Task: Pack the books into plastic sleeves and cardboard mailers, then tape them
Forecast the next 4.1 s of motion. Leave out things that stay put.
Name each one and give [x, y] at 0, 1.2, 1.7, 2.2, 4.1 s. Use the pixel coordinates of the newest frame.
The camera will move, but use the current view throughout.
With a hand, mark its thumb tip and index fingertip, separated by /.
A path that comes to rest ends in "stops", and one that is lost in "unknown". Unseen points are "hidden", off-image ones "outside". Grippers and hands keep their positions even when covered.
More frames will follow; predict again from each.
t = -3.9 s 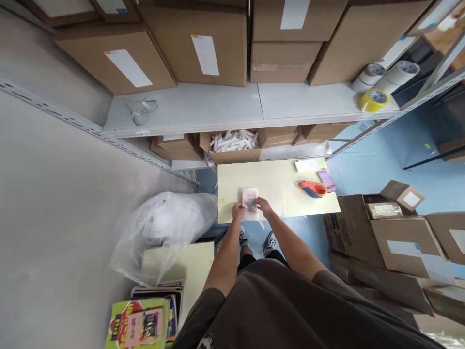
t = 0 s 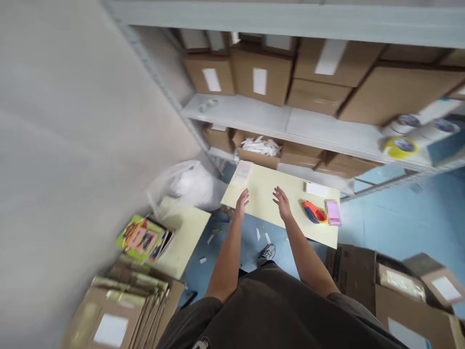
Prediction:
small cardboard mailer box: hidden [108, 348] outside outside [270, 187]
right hand: [277, 193]/[275, 187] [126, 334]/[123, 322] [132, 336]/[124, 324] outside/[99, 331] [269, 204]/[269, 201]

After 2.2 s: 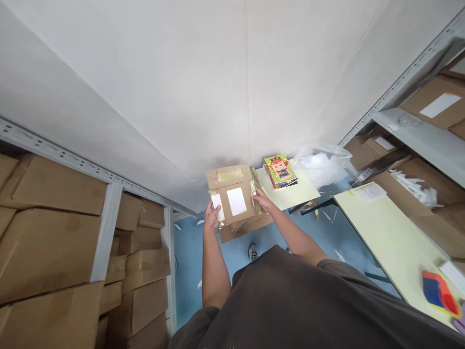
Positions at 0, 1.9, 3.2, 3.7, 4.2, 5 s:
small cardboard mailer box: [234, 197] [407, 220] [404, 223] [396, 220] [396, 222] [388, 220]
left hand: [221, 205]/[216, 200] [403, 212]/[398, 207] [396, 217]/[395, 208] [387, 214]/[384, 211] [386, 213]/[381, 212] [385, 207]/[380, 203]
right hand: [251, 197]/[249, 188] [398, 231]/[396, 229] unknown

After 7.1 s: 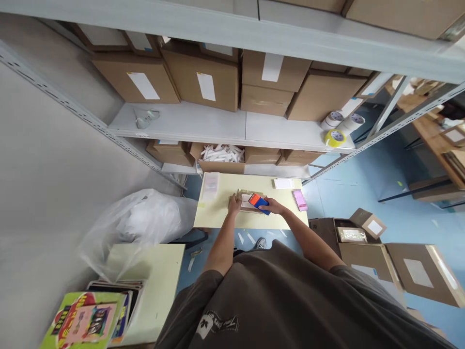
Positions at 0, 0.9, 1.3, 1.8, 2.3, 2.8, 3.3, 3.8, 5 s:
orange and blue tape dispenser: [260, 203] [260, 205] [261, 203] [264, 202] [264, 202] [263, 203] [293, 207] [285, 207] [282, 196]
left hand: [241, 197]/[236, 193] [246, 193]/[244, 195] [238, 193]/[238, 197] [231, 195]/[232, 198] [239, 197]/[231, 194] [242, 196]/[242, 190] [245, 196]/[244, 191] [245, 196]/[244, 191] [242, 198]/[239, 192]
right hand: [259, 209]/[261, 205] [258, 211]/[261, 207] [259, 207]/[266, 205] [260, 207]/[265, 205] [260, 206]/[266, 205] [259, 207]/[265, 203] [289, 212]/[296, 210] [280, 209]/[286, 207] [274, 198]/[277, 196]

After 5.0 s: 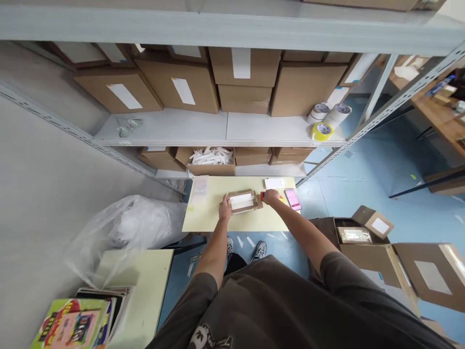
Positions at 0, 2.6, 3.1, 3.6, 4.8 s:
orange and blue tape dispenser: [270, 197] [276, 207] stops
left hand: [229, 200]/[226, 194] [233, 208]/[228, 196] [230, 193]/[231, 188] [233, 207]/[233, 203] [193, 190]/[190, 189]
right hand: [262, 199]/[266, 196] [252, 210]/[251, 202] [252, 196]/[248, 191] [250, 199]/[248, 186] unknown

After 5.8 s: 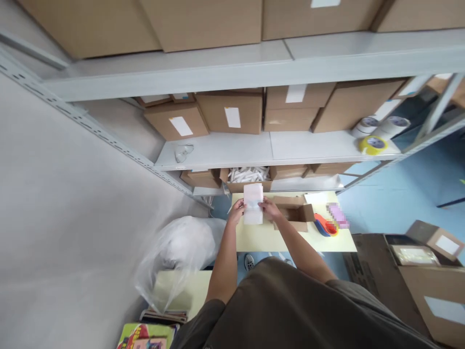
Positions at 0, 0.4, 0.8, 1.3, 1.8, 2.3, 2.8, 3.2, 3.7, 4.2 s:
small book in translucent plastic sleeve: [253, 204] [294, 211] [296, 213] [290, 213] [290, 213] [290, 213] hidden hidden hidden hidden
small cardboard mailer box: [290, 212] [290, 212] [290, 212] [288, 212] [287, 211] [285, 212] [285, 216] [281, 215] [280, 217] [283, 219]
left hand: [248, 204]/[247, 200] [286, 205]/[287, 200] [287, 205]/[290, 200] [271, 213]/[268, 208] [275, 227]/[280, 218] [274, 219]/[268, 204] [280, 219]/[277, 211] [275, 209]/[266, 204] [274, 212]/[265, 207] [277, 214]/[268, 209]
right hand: [258, 204]/[257, 201] [300, 214]/[300, 212] unknown

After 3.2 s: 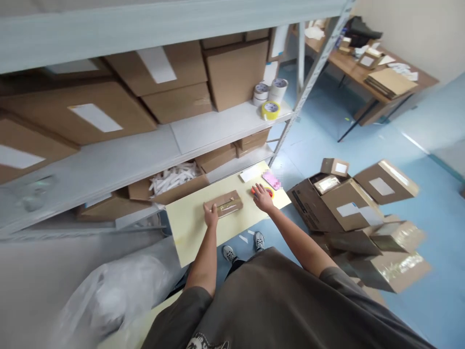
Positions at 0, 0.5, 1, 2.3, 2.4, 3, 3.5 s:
orange and blue tape dispenser: [262, 192] [263, 193] [260, 191] [235, 205] [238, 203] [243, 202] [242, 200]
left hand: [214, 204]/[204, 202] [215, 206]/[207, 205] [218, 208]/[210, 206] [219, 206]/[222, 206] [212, 208]/[215, 208] [201, 215]/[204, 215] [203, 215]/[207, 215]
right hand: [254, 197]/[251, 187] [266, 197]/[264, 192] [260, 196]/[260, 195] [233, 211]/[241, 206] [235, 208]/[245, 203] stops

